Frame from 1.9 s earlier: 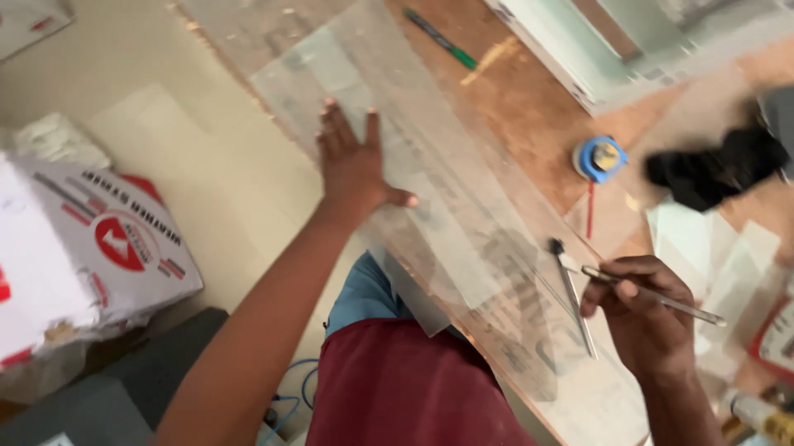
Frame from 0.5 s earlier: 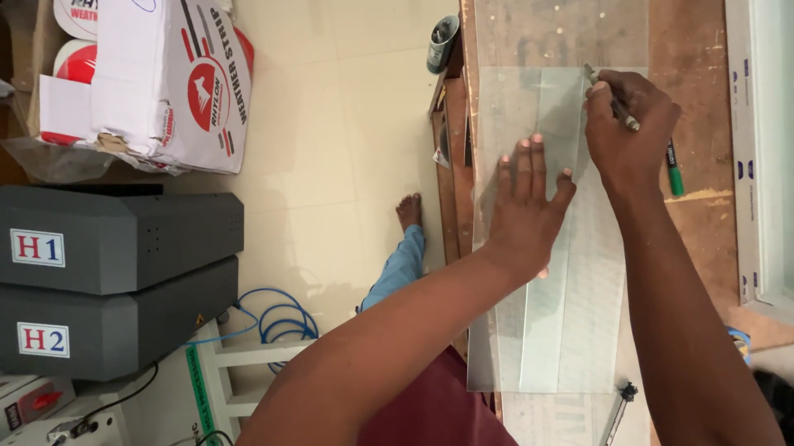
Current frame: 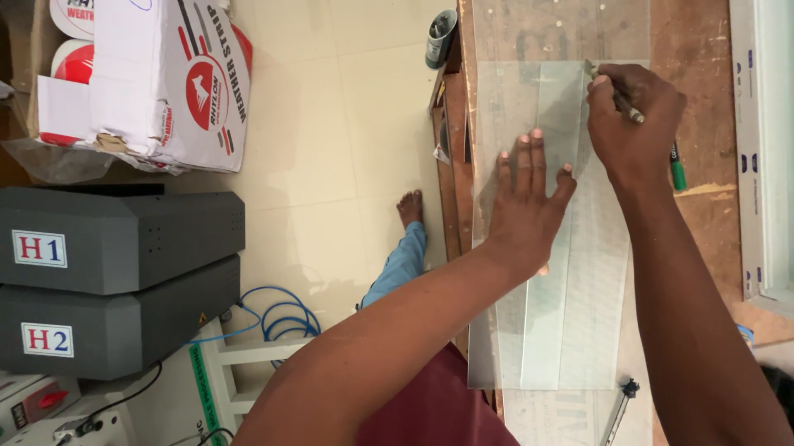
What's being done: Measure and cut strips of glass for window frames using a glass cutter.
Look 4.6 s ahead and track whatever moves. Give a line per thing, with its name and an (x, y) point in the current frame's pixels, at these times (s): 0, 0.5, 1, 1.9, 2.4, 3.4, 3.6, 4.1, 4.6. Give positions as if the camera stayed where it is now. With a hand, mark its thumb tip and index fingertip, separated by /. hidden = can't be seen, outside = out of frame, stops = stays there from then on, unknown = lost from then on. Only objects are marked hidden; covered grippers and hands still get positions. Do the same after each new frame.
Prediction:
metal glass cutter: (617, 95) (615, 156) (605, 276) outside outside outside outside outside (515, 435)
narrow glass guide strip: (552, 225) (574, 230) (604, 240) (618, 279) (621, 297) (670, 326) (677, 329) outside outside
wide frosted glass sheet: (552, 225) (552, 225) (552, 225) (552, 225) (552, 225) (542, 225) (548, 223) (582, 257) (607, 286)
left hand: (538, 265)/(563, 167) (536, 266)/(564, 167) (538, 263)/(568, 158) (537, 262)/(571, 154) (538, 261)/(573, 153) (513, 354)/(491, 340) (505, 349)/(483, 344) (502, 353)/(493, 346) (496, 350)/(489, 350)
right hand: (602, 82)/(595, 77) (597, 140)/(596, 136) (589, 258)/(593, 240) (561, 438)/(567, 416) (595, 439)/(600, 420) outside/(659, 437) outside outside/(541, 427) outside/(500, 431)

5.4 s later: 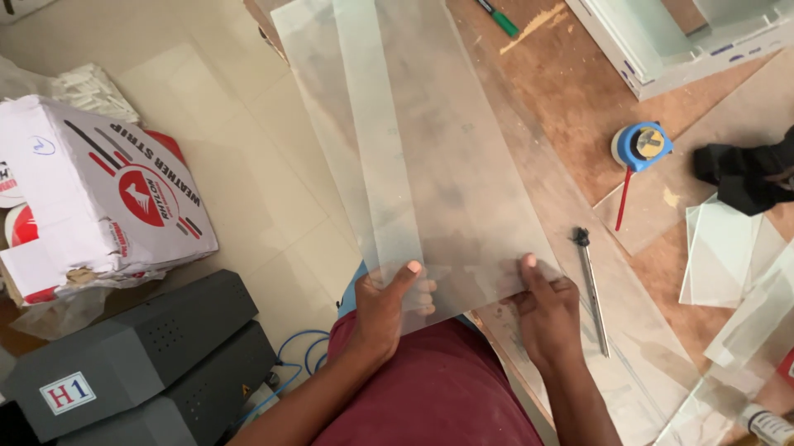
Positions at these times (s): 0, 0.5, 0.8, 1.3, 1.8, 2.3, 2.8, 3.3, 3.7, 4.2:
narrow glass guide strip: (378, 142) (378, 146) (378, 141) (381, 133) (392, 124) stops
wide frosted glass sheet: (412, 149) (408, 150) (406, 149) (376, 159) (387, 146) (375, 81) stops
frosted glass louvre slat: hidden hidden hidden (496, 133) (500, 139) (514, 151) (471, 137) outside outside outside
left hand: (416, 264)/(421, 270) (416, 265)/(421, 268) (415, 264)/(422, 268) (422, 264)/(425, 265) (440, 250)/(415, 244) (400, 216)/(372, 212) (451, 108)/(451, 95) outside outside outside
right hand: (534, 261)/(506, 268) (525, 259)/(509, 267) (530, 255)/(515, 261) (560, 276)/(546, 273) (575, 285)/(557, 283) (589, 292)/(568, 291) (608, 279)/(620, 264) outside outside outside

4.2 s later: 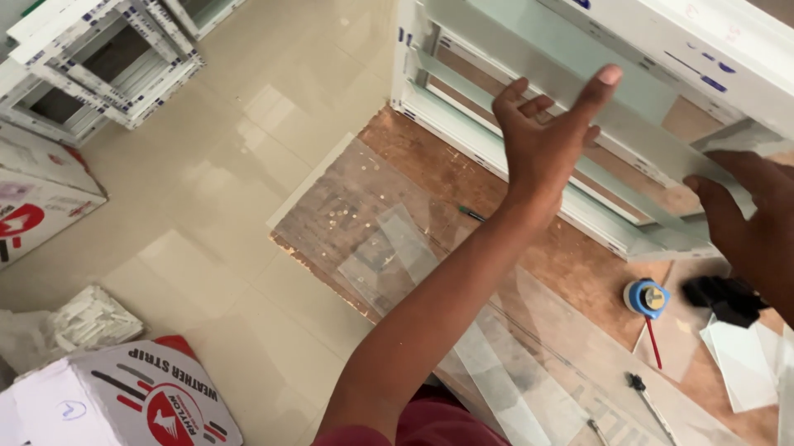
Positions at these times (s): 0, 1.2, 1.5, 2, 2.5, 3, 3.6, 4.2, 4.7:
narrow glass guide strip: (465, 332) (465, 332) (465, 332) (465, 332) (465, 332) (465, 332) (465, 332) (496, 394) (503, 362)
wide frosted glass sheet: (459, 344) (459, 344) (459, 344) (459, 344) (459, 344) (459, 344) (459, 344) (472, 381) (478, 367)
frosted glass louvre slat: (583, 97) (592, 103) (589, 102) (560, 114) (554, 113) (562, 127) (633, 173) hidden hidden
left hand: (616, 79)/(528, 83) (610, 79)/(520, 81) (605, 84)/(521, 80) (572, 99)/(523, 94) (582, 109)/(513, 101) (593, 126)/(521, 111) (400, 294)/(375, 273) (503, 442)/(448, 375) (507, 433)/(455, 359)
right hand: (696, 186)/(703, 169) (724, 177)/(721, 161) (715, 179)/(715, 163) (696, 181)/(684, 172) (698, 189)/(690, 181) (691, 199)/(691, 182) (537, 409)/(551, 377) (508, 427)/(530, 374) (527, 399)/(538, 350)

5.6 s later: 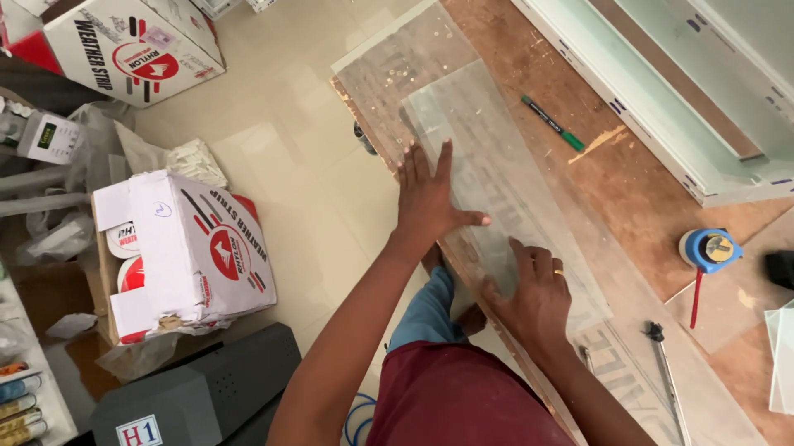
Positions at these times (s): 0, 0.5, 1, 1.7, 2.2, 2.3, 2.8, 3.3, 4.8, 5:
narrow glass guide strip: (478, 223) (480, 211) (477, 208) (478, 210) (479, 207) stops
right hand: (491, 281)/(516, 239) (569, 338)/(577, 319) (554, 351)/(552, 334) (556, 354)/(550, 334) (560, 353)/(552, 331) (560, 351)/(552, 330) (561, 352)/(553, 329) (558, 349)/(554, 331) stops

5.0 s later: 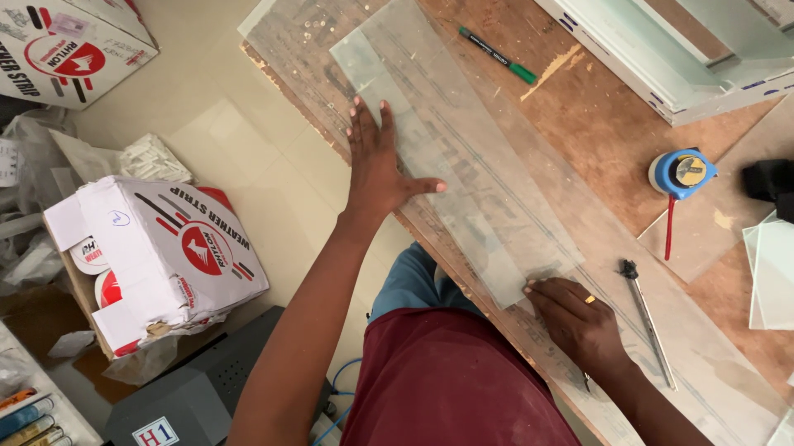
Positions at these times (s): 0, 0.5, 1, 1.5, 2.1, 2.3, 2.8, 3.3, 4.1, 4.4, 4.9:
thin rod with black swab tip: (650, 325) (650, 325) (650, 325) (650, 325) (641, 313) (620, 320) (546, 306) (564, 317) (415, 111) (372, 42) (601, 175)
narrow glass guide strip: (431, 170) (430, 171) (430, 168) (429, 166) (424, 167) (421, 166) (417, 169) (417, 169) (418, 169) (411, 167) (409, 161)
left hand: (449, 191)/(379, 104) (448, 192)/(379, 104) (449, 190)/(381, 102) (455, 210)/(392, 111) stops
right hand: (537, 305)/(529, 291) (537, 305)/(529, 291) (536, 307)/(527, 292) (535, 306)/(526, 290) (634, 311)/(650, 302) (608, 312)/(611, 301) (545, 312)/(535, 295) (563, 325)/(555, 311) (416, 109)/(408, 103) (372, 46)/(360, 37) (583, 190)/(587, 179)

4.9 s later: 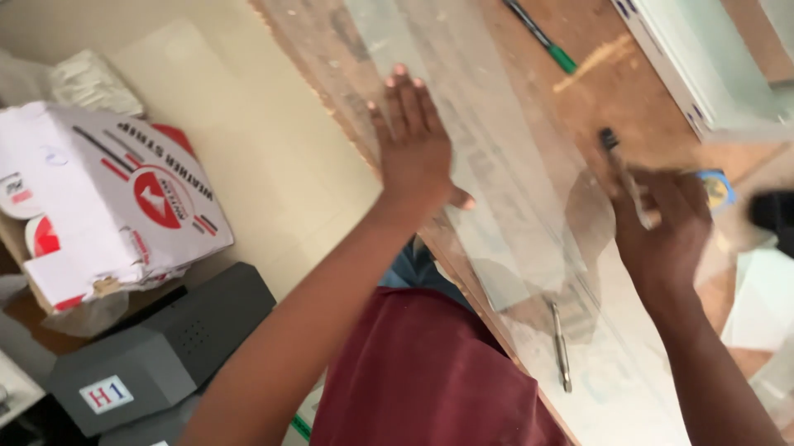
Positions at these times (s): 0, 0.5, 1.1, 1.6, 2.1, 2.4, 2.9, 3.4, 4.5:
metal glass cutter: (560, 346) (569, 353) (537, 187) (421, 42) outside outside outside outside (476, 169)
thin rod with black swab tip: (629, 186) (649, 168) stops
narrow glass guide strip: (434, 142) (439, 145) (437, 142) (433, 137) (431, 134) (430, 133) (431, 130) (434, 130) (427, 122)
left hand: (471, 206)/(414, 84) (473, 205)/(413, 81) (465, 192)/(407, 80) (435, 130)/(404, 75) (435, 146)/(409, 79) (436, 150)/(408, 79) (434, 150)/(408, 77) (434, 141)/(411, 75) (457, 183)/(401, 66)
right hand: (615, 203)/(622, 191) (567, 345)/(571, 334) (537, 166)/(518, 148) (405, 30)/(409, 22) outside outside outside outside (461, 152)/(462, 137)

